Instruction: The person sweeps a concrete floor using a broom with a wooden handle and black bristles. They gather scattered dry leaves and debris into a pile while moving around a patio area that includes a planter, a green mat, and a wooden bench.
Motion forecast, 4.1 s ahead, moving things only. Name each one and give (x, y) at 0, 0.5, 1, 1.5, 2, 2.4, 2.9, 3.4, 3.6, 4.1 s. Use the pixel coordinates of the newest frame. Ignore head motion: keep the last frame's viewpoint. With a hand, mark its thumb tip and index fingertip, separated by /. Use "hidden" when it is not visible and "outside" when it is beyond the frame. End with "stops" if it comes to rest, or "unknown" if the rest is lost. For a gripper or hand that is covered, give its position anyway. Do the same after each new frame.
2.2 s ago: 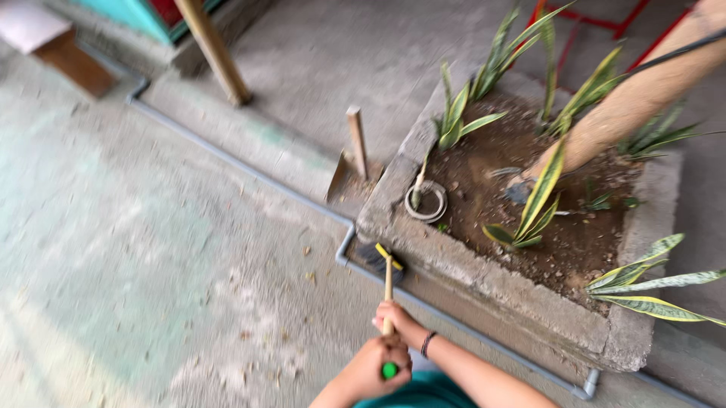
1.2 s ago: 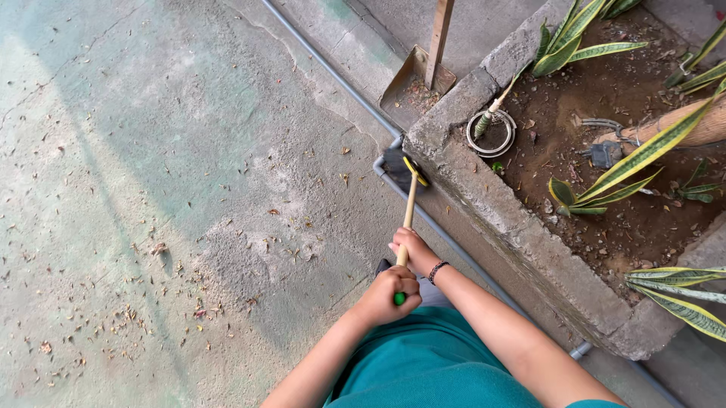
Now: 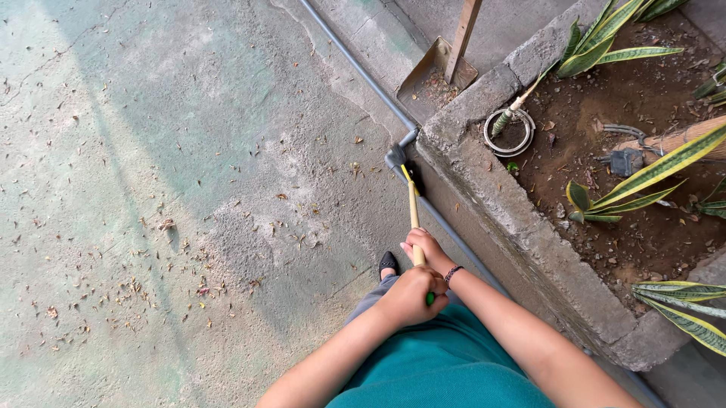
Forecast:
broom with wooden handle and black bristles: (413, 204) (392, 205) (463, 244) (393, 196) (420, 233) (361, 210) (399, 218) (303, 156) (296, 146) (297, 161)
left hand: (442, 301)/(430, 299) (458, 337)/(447, 330) (435, 325)/(420, 317) (445, 328)/(436, 322) (408, 272)/(392, 293) (446, 285)/(437, 292) (391, 256)/(368, 267) (344, 224)/(341, 227) (313, 220)/(298, 226) (309, 210)/(301, 215)
right hand: (404, 245)/(410, 248) (394, 250)/(400, 252) (424, 265)/(430, 270) (391, 240)/(396, 242) (387, 271)/(392, 260) (372, 251)/(381, 252) (369, 259)/(381, 254) (313, 198)/(323, 200) (300, 193)/(312, 197) (306, 200)/(318, 200)

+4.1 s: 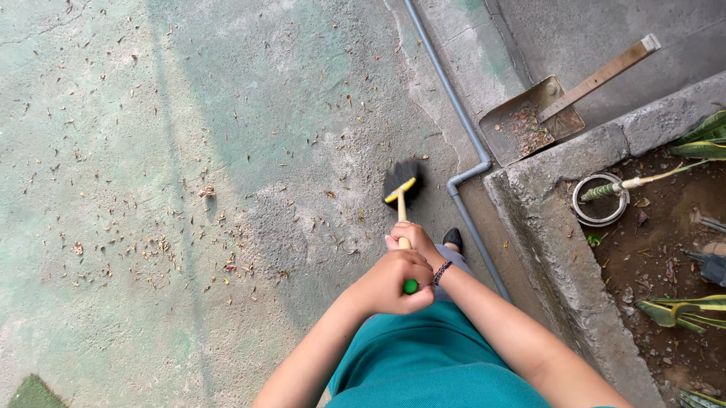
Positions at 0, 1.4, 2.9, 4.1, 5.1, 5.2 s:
broom with wooden handle and black bristles: (402, 209) (409, 100) (380, 314) (405, 345) (373, 265) (377, 287)
left hand: (428, 292)/(417, 293) (460, 164)/(441, 171) (483, 364)/(469, 363) outside (431, 369)/(450, 377) (453, 396)/(471, 404)
right hand: (387, 239)/(399, 242) (403, 160)/(416, 160) (433, 328)/(427, 316) (461, 366)/(455, 354) (416, 312)/(415, 297) (432, 332)/(430, 312)

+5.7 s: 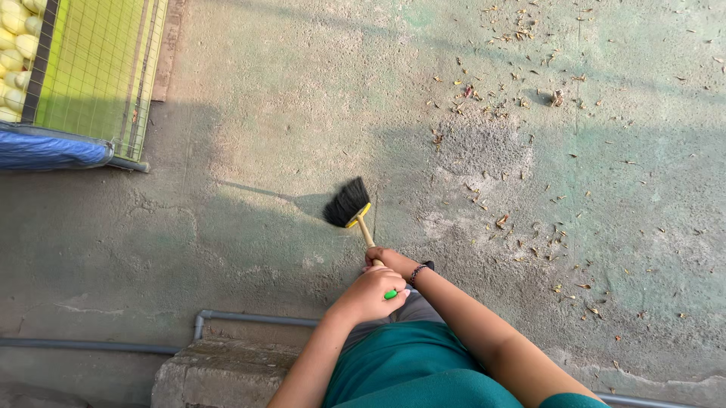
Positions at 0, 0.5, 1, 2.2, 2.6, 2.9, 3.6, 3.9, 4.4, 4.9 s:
broom with wooden handle and black bristles: (365, 232) (474, 236) (367, 190) (355, 146) (307, 139) (354, 142) (377, 141) (339, 142) (441, 189) (389, 125)
left hand: (408, 294)/(392, 295) (406, 281)/(388, 283) (373, 252)/(356, 252) (277, 157)/(268, 169) (345, 173)/(333, 176) (361, 176)/(348, 178) (305, 149)/(299, 153) (342, 182)/(329, 182) (367, 186)/(363, 193) (346, 132)/(341, 136)
right hand: (366, 269)/(371, 265) (403, 255)/(416, 259) (350, 236)/(351, 228) (306, 185)/(313, 179) (319, 180)/(319, 180) (351, 184)/(354, 180) (332, 173)/(342, 169) (335, 187)/(342, 184) (387, 204)/(396, 205) (352, 166)/(359, 162)

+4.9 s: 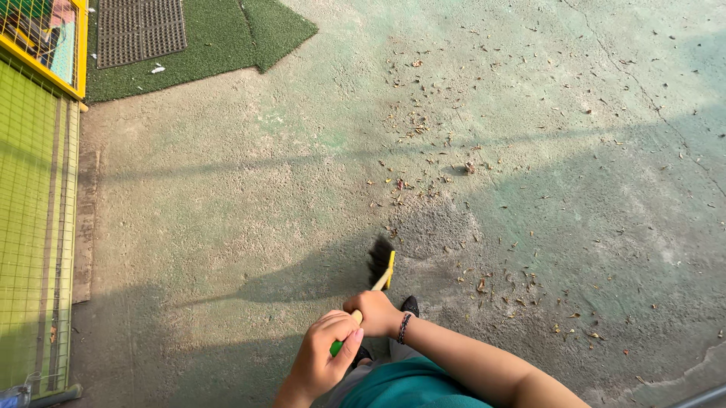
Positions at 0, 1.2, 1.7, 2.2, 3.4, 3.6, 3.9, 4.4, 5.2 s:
broom with wooden handle and black bristles: (379, 284) (399, 226) (459, 223) (420, 178) (403, 168) (364, 160) (368, 174) (407, 177) (374, 145)
left hand: (361, 332)/(354, 334) (427, 267)/(414, 277) (420, 253)/(415, 262) (399, 194)/(382, 195) (342, 161)/(327, 160) (354, 174)/(338, 172) (371, 191)/(357, 191) (333, 178)/(325, 187) (374, 156)/(361, 159)
right hand: (349, 326)/(353, 318) (379, 284)/(384, 280) (413, 265)/(418, 261) (375, 222)/(379, 217) (341, 193)/(351, 196) (332, 202)/(331, 197) (351, 219)/(354, 217) (355, 211)/(358, 209) (359, 194)/(364, 195)

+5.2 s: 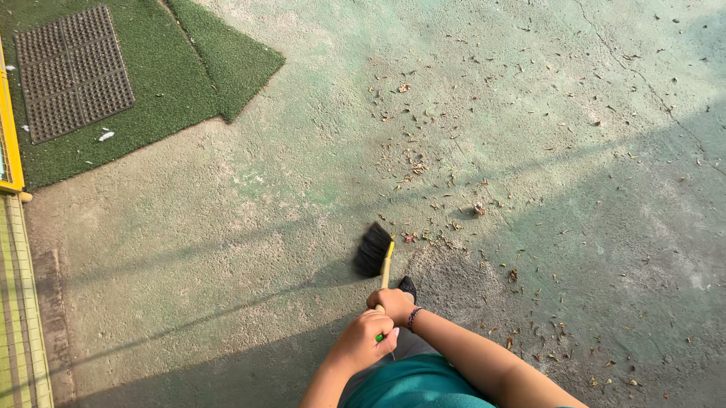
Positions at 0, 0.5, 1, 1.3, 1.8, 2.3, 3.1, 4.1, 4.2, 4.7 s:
broom with wooden handle and black bristles: (386, 272) (437, 253) (364, 251) (429, 238) (387, 206) (399, 198) (342, 147) (366, 86) (384, 94) (421, 57)
dry leaves and debris: (467, 222) (476, 219) (478, 217) (478, 217) (478, 217) (478, 217) (478, 217) (478, 217) (478, 217) (467, 30)
left hand: (398, 332)/(382, 337) (368, 298)/(358, 304) (417, 295)/(401, 304) (414, 285)/(403, 293) (398, 270)/(386, 287) (381, 228)/(367, 237) (352, 179)/(335, 182) (390, 95)/(375, 95) (396, 107)/(381, 108) (360, 42)/(345, 46)
right hand: (373, 317)/(377, 313) (379, 298)/(383, 293) (364, 299)/(370, 298) (397, 292)/(401, 286) (361, 272)/(371, 270) (375, 248)/(379, 244) (332, 195)/(338, 197) (353, 140)/(359, 142) (367, 147)/(373, 147) (367, 101)/(376, 106)

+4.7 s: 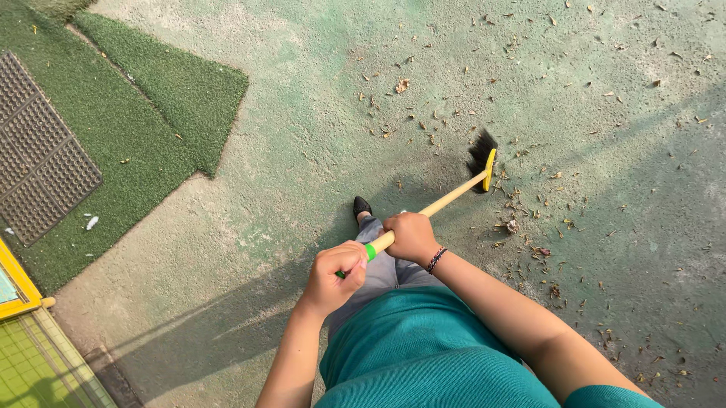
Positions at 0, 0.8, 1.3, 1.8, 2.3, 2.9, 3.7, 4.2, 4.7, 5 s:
broom with wooden handle and black bristles: (444, 202) (408, 169) (312, 129) (399, 130) (320, 49) (399, 22) (422, 34) outside outside outside
dry leaves and debris: (516, 210) (488, 159) (464, 146) (469, 128) (476, 45) outside (517, 9) outside outside outside
left hand: (366, 264)/(347, 273) (306, 189)/(289, 199) (319, 200)/(298, 201) (298, 162)/(279, 166) (317, 96)/(297, 96) (300, 19)/(276, 23) (321, 19)/(301, 28) outside outside outside
right hand: (378, 235)/(390, 236) (343, 202)/(353, 200) (300, 180)/(312, 181) (338, 178)/(344, 169) (301, 112)/(310, 115) (338, 85)/(345, 86) (360, 87)/(363, 85) (293, 26)/(303, 31) (332, 41)/(334, 44) (300, 6)/(305, 6)

